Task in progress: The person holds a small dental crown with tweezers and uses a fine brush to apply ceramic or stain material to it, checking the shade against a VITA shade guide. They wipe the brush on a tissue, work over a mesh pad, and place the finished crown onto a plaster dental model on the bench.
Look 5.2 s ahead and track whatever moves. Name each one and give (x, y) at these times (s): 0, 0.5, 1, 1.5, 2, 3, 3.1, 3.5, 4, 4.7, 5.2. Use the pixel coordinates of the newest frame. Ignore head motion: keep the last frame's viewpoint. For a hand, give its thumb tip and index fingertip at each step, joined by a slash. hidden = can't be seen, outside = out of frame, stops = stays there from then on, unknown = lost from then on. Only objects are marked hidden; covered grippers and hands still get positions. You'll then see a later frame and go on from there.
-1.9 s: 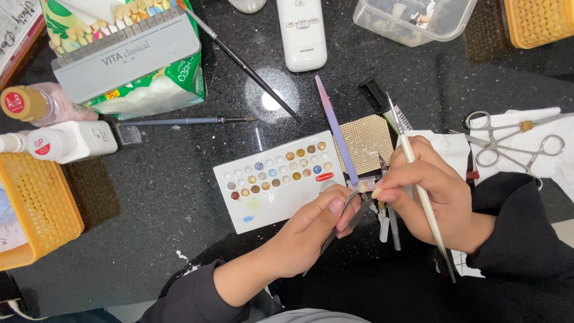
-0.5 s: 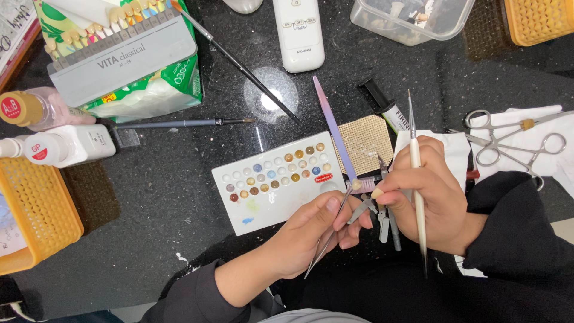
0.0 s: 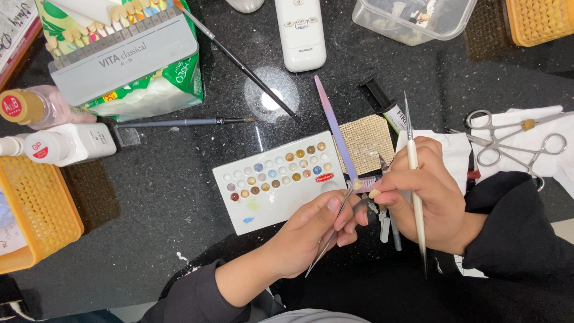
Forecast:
white-handled fine brush: (415, 184) (419, 185) (429, 156) (541, 166) (533, 220) outside outside hidden hidden hidden hidden
curved metal tweezers: (329, 232) (329, 232) (323, 213) (321, 215) (288, 198) (287, 167) (285, 165) (270, 137) hidden hidden hidden
small ceramic dental crown: (356, 184) (359, 188) (358, 166) (359, 166) (334, 122) (344, 57) (343, 53) outside hidden hidden outside
tooth shade tab with metal stem: (363, 203) (364, 201) (365, 176) (360, 174) (343, 144) (367, 100) (367, 96) (378, 49) hidden hidden hidden
left hand: (333, 196)/(341, 224) (334, 198)/(343, 225) (323, 183)/(352, 196) (324, 177)/(324, 228) (307, 139)/(291, 195) (321, 84)/(285, 154) (321, 79)/(285, 151) (317, 32)/(270, 123) unknown
right hand: (373, 197)/(379, 185) (372, 201)/(380, 186) (377, 179)/(388, 166) (454, 176)/(486, 180) (551, 318)/(455, 202) outside/(462, 144) outside/(461, 143) unknown

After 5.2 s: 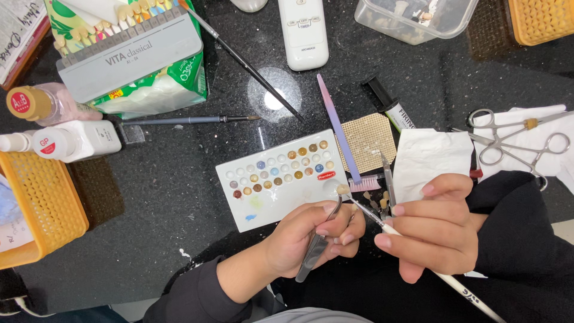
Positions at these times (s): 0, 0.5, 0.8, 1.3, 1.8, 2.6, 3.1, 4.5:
white-handled fine brush: (423, 257) (419, 256) (415, 257) (414, 258) (414, 257) (412, 259) stops
right hand: (406, 287)/(380, 240) (403, 285)/(381, 241) (400, 286)/(377, 242) (398, 283)/(376, 241) (399, 284)/(378, 242) (395, 284)/(373, 244) stops

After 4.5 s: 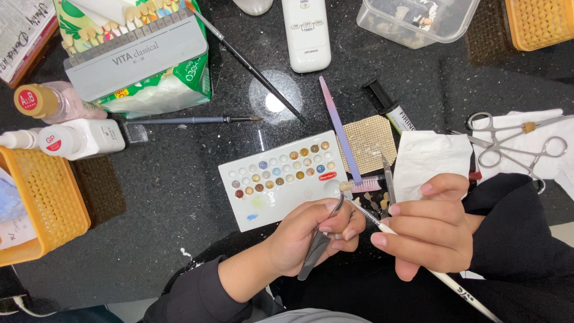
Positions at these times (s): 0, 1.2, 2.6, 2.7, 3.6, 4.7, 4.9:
white-handled fine brush: (423, 257) (426, 262) (426, 279) (419, 272) (435, 276) (506, 106) (517, 113)
curved metal tweezers: (320, 238) (321, 239) (323, 245) (323, 245) (322, 245) (294, 219) (294, 222)
small ceramic dental crown: (345, 186) (346, 187) (346, 200) (347, 201) (346, 201) (297, 177) (296, 182)
tooth shade tab with metal stem: (355, 206) (354, 206) (352, 213) (353, 214) (350, 213) (303, 180) (303, 183)
left hand: (334, 200)/(321, 229) (333, 201)/(322, 232) (333, 209)/(327, 239) (333, 209)/(327, 241) (332, 210)/(328, 240) (289, 192)/(296, 214) (291, 197)/(297, 217)
right hand: (405, 282)/(379, 237) (406, 291)/(382, 243) (412, 309)/(387, 264) (399, 297)/(381, 256) (433, 305)/(412, 263) (468, 100)/(462, 121) (469, 106)/(470, 127)

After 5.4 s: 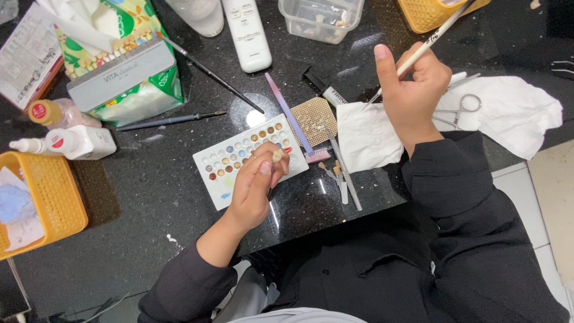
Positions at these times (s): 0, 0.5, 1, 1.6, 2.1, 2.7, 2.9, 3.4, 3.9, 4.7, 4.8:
white-handled fine brush: (420, 52) (440, 67) (425, 77) (421, 199) (408, 204) stops
curved metal tweezers: (270, 179) (283, 209) (287, 206) (292, 202) stops
small ceramic dental crown: (277, 157) (300, 219) (307, 214) (317, 209) stops
tooth shade tab with metal stem: (281, 153) (290, 197) (291, 196) (293, 196) stops
left hand: (267, 163)/(278, 182) (280, 202)/(282, 202) unknown
right hand: (383, 51)/(398, 77) (423, 56)/(421, 70) (431, 67)/(418, 76) (436, 207)/(422, 184) (400, 212)/(399, 191) (396, 213)/(393, 195) (398, 213)/(396, 195) (400, 207)/(398, 192) stops

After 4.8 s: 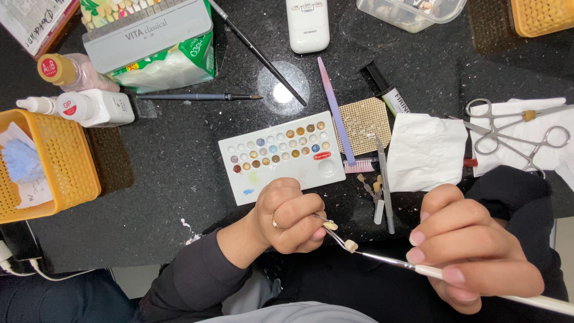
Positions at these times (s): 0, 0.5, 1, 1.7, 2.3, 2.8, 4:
white-handled fine brush: (471, 284) (459, 281) (457, 271) (454, 271) (410, 269) (408, 264) (404, 261)
curved metal tweezers: (326, 229) (326, 210) (326, 206) (326, 205) (323, 190) stops
small ceramic dental crown: (351, 246) (352, 218) (353, 212) (353, 212) (348, 190) stops
tooth shade tab with metal stem: (328, 224) (327, 201) (328, 196) (328, 195) (319, 179) stops
left hand: (327, 219)/(318, 215) (325, 205)/(318, 199) (326, 201)/(319, 196) (326, 200)/(319, 195) (319, 185)/(314, 182) stops
right hand: (461, 284)/(461, 264) (458, 291)/(465, 267) (443, 270)/(456, 252) (443, 280)/(455, 258) (397, 282)/(413, 268) (393, 270)/(409, 263) (392, 265)/(409, 258)

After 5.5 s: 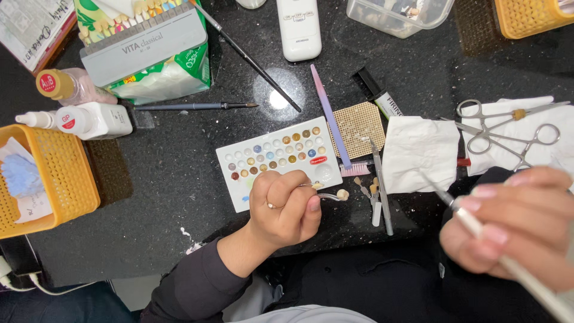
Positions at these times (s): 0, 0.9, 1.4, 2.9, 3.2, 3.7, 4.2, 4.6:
white-handled fine brush: (500, 254) (513, 116) (489, 219) (447, 239) (445, 233) (445, 222) (460, 175) (454, 174)
curved metal tweezers: (321, 196) (289, 182) (317, 173) (315, 165) (311, 162) (323, 167) (342, 184) (340, 182)
small ceramic dental crown: (343, 195) (305, 176) (337, 163) (332, 153) (327, 150) (339, 156) (361, 178) (357, 177)
tooth shade tab with metal stem: (317, 186) (285, 165) (302, 160) (298, 151) (299, 149) (307, 150) (335, 168) (335, 169)
left hand: (315, 192)/(312, 190) (290, 175)/(291, 178) (315, 176)/(307, 178) (314, 171)/(309, 181) (309, 169)/(308, 182) (320, 174)/(315, 186) (339, 194)/(326, 192) (339, 193)/(325, 189)
right hand: (474, 234)/(501, 225) (457, 116)/(464, 123) (429, 209)/(458, 197) (405, 210)/(425, 214) (409, 211)/(427, 212) (414, 210)/(432, 214) (431, 170)/(424, 168) (429, 172)/(419, 167)

